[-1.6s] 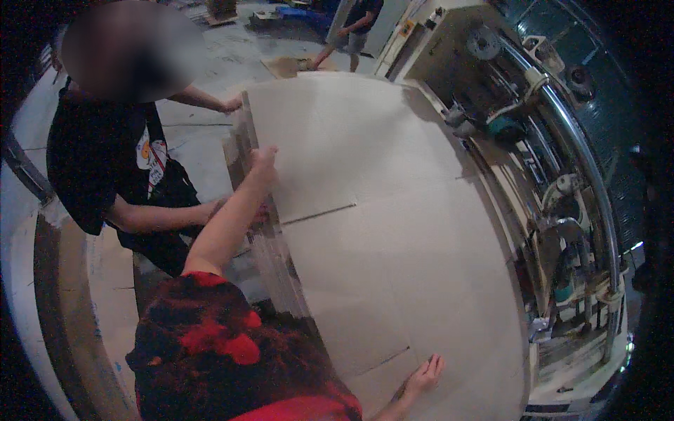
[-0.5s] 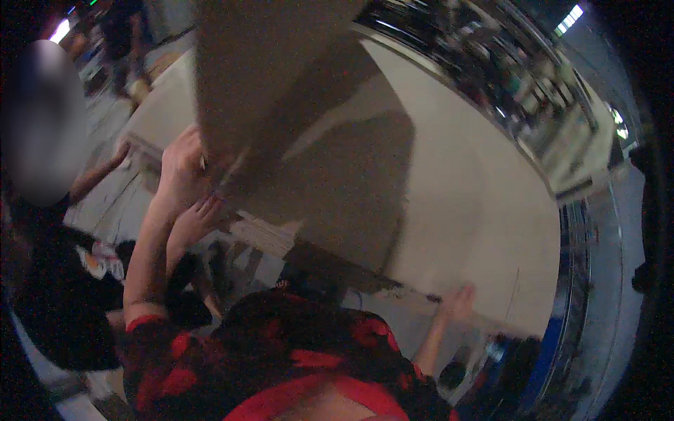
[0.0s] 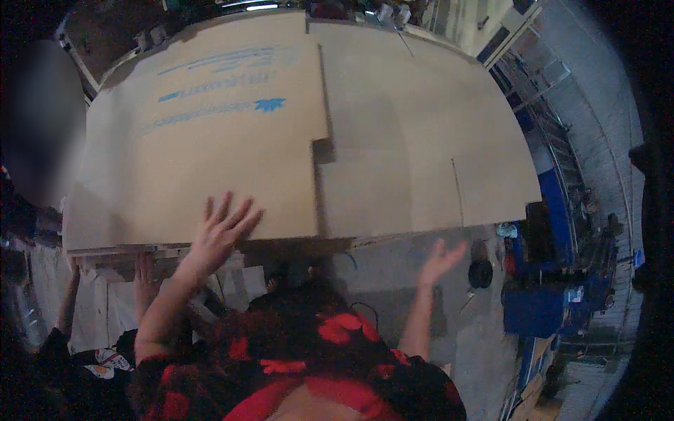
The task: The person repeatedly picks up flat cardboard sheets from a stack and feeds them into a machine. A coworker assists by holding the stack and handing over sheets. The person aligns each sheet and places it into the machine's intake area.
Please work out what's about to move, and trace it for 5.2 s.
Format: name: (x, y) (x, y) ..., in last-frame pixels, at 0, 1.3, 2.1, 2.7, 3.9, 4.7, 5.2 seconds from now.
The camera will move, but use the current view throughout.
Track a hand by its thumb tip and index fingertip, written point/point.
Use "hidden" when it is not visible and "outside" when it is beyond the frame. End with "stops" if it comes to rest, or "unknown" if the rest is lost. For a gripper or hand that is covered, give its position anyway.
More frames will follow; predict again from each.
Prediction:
cardboard box sheet with blue print: (311, 137) (242, 159) (243, 151) (229, 150) hidden hidden hidden
cardboard box sheet with blue print: hidden (294, 263) (294, 263) (294, 263) (291, 359) (294, 368) (327, 319)
left hand: (249, 234)/(257, 210) (204, 246)/(213, 231) (182, 240)/(165, 218) (175, 220)/(166, 204) outside outside outside
right hand: (438, 241)/(456, 236) (375, 216)/(362, 201) (379, 205)/(364, 190) (364, 167)/(347, 155) (466, 312)/(471, 297) (498, 301)/(505, 289) (515, 319)/(514, 312)

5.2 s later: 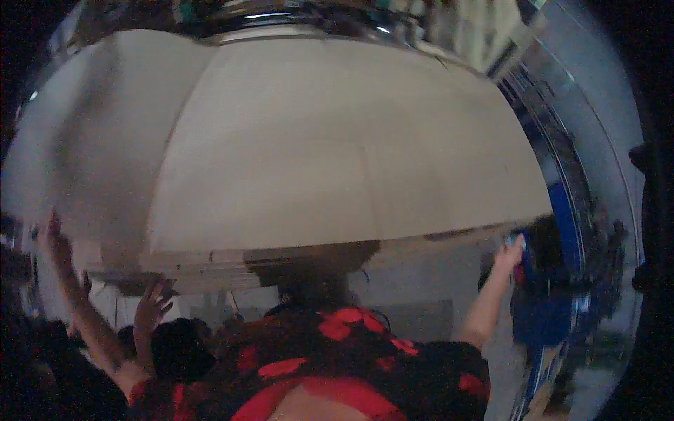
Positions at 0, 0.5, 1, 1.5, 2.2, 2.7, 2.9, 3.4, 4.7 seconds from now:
cardboard box sheet with blue print: (316, 142) (342, 160) (307, 151) (274, 161) (281, 162) (265, 161) (271, 150) (277, 149) (267, 174)
left hand: (152, 285)/(149, 263) (156, 281)/(156, 261) (222, 255)/(235, 235) (227, 252)/(238, 228) (236, 254)/(243, 229) (239, 252)/(248, 226) (232, 254)/(239, 231) (220, 252)/(224, 231) (233, 279)/(235, 259)
right hand: (521, 236)/(519, 240) (495, 258)/(491, 252) (478, 232)/(488, 219) (396, 241)/(378, 225) (396, 250)/(383, 231) (393, 242)/(388, 228) (388, 243)/(377, 229) (380, 240)/(369, 225) (396, 266)/(388, 239)

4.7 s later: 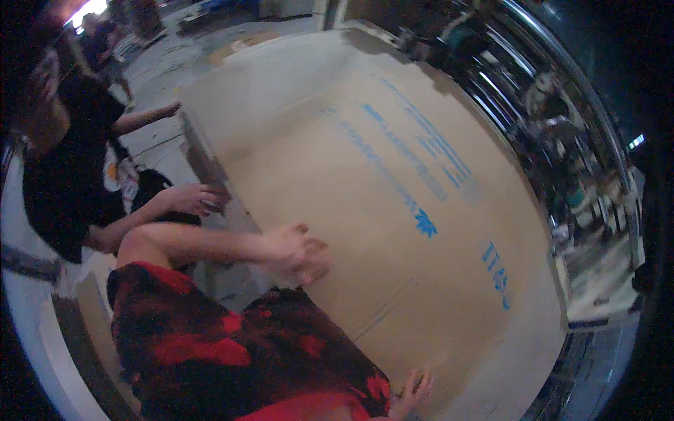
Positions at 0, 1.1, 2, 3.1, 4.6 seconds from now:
cardboard box sheet with blue print: (400, 226) (367, 235) (379, 215) (387, 221) (408, 215)
left hand: (301, 264)/(323, 255) (272, 133)/(259, 125) (397, 331)/(404, 327) (383, 319)/(386, 314) (315, 300)/(343, 284)
right hand: (397, 390)/(418, 369) (431, 410)/(448, 403) (477, 286)/(486, 280) (460, 279)/(466, 272) (395, 365)/(404, 350)

